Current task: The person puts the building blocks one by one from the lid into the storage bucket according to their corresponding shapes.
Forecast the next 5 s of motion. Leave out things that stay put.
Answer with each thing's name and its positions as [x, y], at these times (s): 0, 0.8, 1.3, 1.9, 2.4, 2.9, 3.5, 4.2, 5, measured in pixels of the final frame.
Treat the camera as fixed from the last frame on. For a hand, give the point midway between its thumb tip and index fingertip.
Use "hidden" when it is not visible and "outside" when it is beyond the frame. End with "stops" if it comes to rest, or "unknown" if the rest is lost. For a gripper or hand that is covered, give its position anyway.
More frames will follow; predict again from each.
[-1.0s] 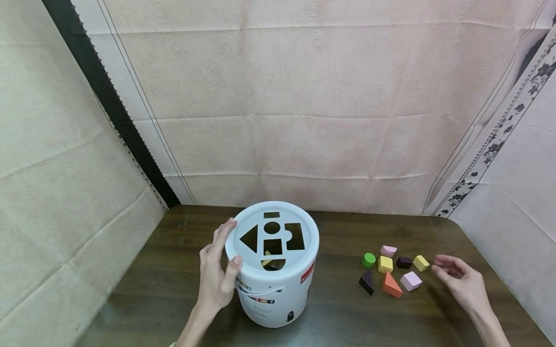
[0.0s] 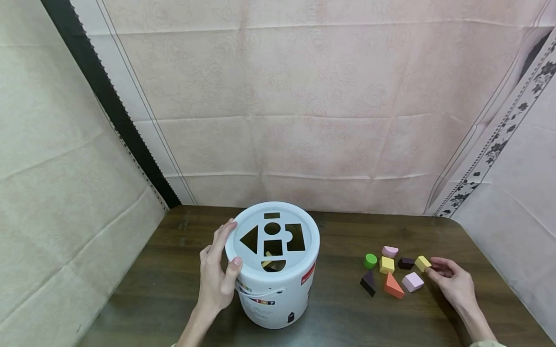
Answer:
yellow rectangular block: [422, 263] [422, 263] [423, 261] [417, 251] [402, 236] [389, 225] [368, 211] [346, 207] [310, 206]
right hand: [427, 264] [425, 263] [427, 262] [420, 251] [406, 237] [392, 226] [372, 213] [350, 208] [314, 206]

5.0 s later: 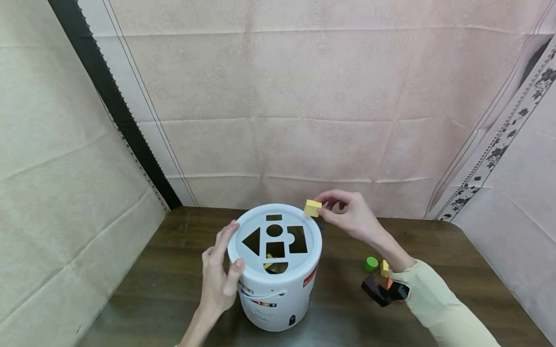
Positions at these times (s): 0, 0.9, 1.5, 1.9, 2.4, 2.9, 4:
yellow rectangular block: [313, 208] [278, 210] [274, 213] hidden hidden hidden hidden
right hand: [316, 208] [280, 208] [277, 211] [286, 204] [341, 202] [388, 219] [425, 256]

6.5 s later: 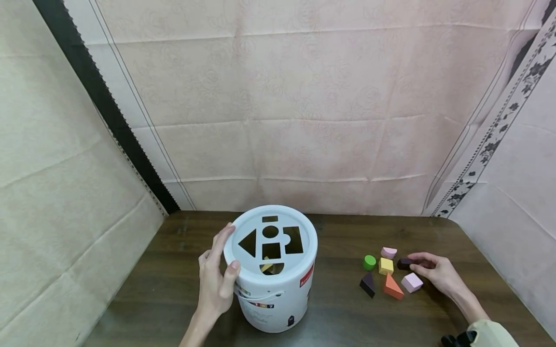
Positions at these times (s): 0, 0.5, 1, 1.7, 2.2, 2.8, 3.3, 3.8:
dark purple rectangular block: [405, 264] [405, 263] [406, 259] [403, 252] [397, 247] [386, 236] [373, 227] [357, 219]
right hand: [407, 261] [408, 260] [410, 256] [405, 250] [401, 245] [391, 235] [378, 226] [362, 218]

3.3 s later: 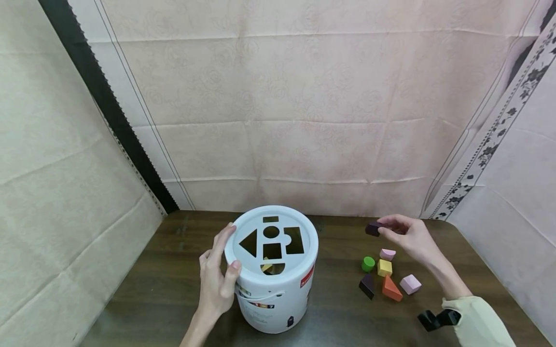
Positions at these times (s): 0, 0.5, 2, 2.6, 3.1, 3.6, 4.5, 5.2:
dark purple rectangular block: [374, 228] [358, 220] [304, 205] [284, 210] [273, 211] [271, 214] hidden hidden
right hand: [378, 227] [363, 219] [308, 203] [288, 207] [277, 210] [274, 211] [284, 208] [322, 213]

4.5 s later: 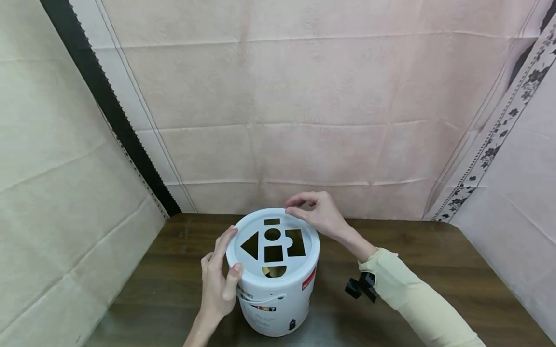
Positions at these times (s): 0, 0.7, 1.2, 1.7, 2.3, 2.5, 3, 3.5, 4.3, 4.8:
pink cube block: [413, 287] [413, 287] [413, 287] [413, 287] [413, 287] [413, 287] [413, 287] [413, 287] [411, 285] [407, 274]
right hand: [285, 210] [323, 215] [355, 225] [394, 244] [418, 272] [419, 279] [417, 284] [415, 285] [415, 283] [411, 274]

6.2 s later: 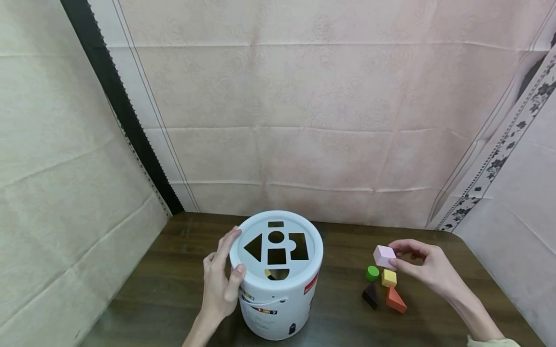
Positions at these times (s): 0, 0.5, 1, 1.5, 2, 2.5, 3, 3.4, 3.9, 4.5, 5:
pink cube block: [385, 256] [370, 243] [352, 233] [323, 231] [304, 234] [287, 241] [279, 247] [276, 254] hidden hidden hidden
right hand: [390, 255] [375, 244] [358, 234] [327, 231] [308, 233] [291, 240] [283, 245] [280, 249] [315, 226] [365, 228] [399, 241]

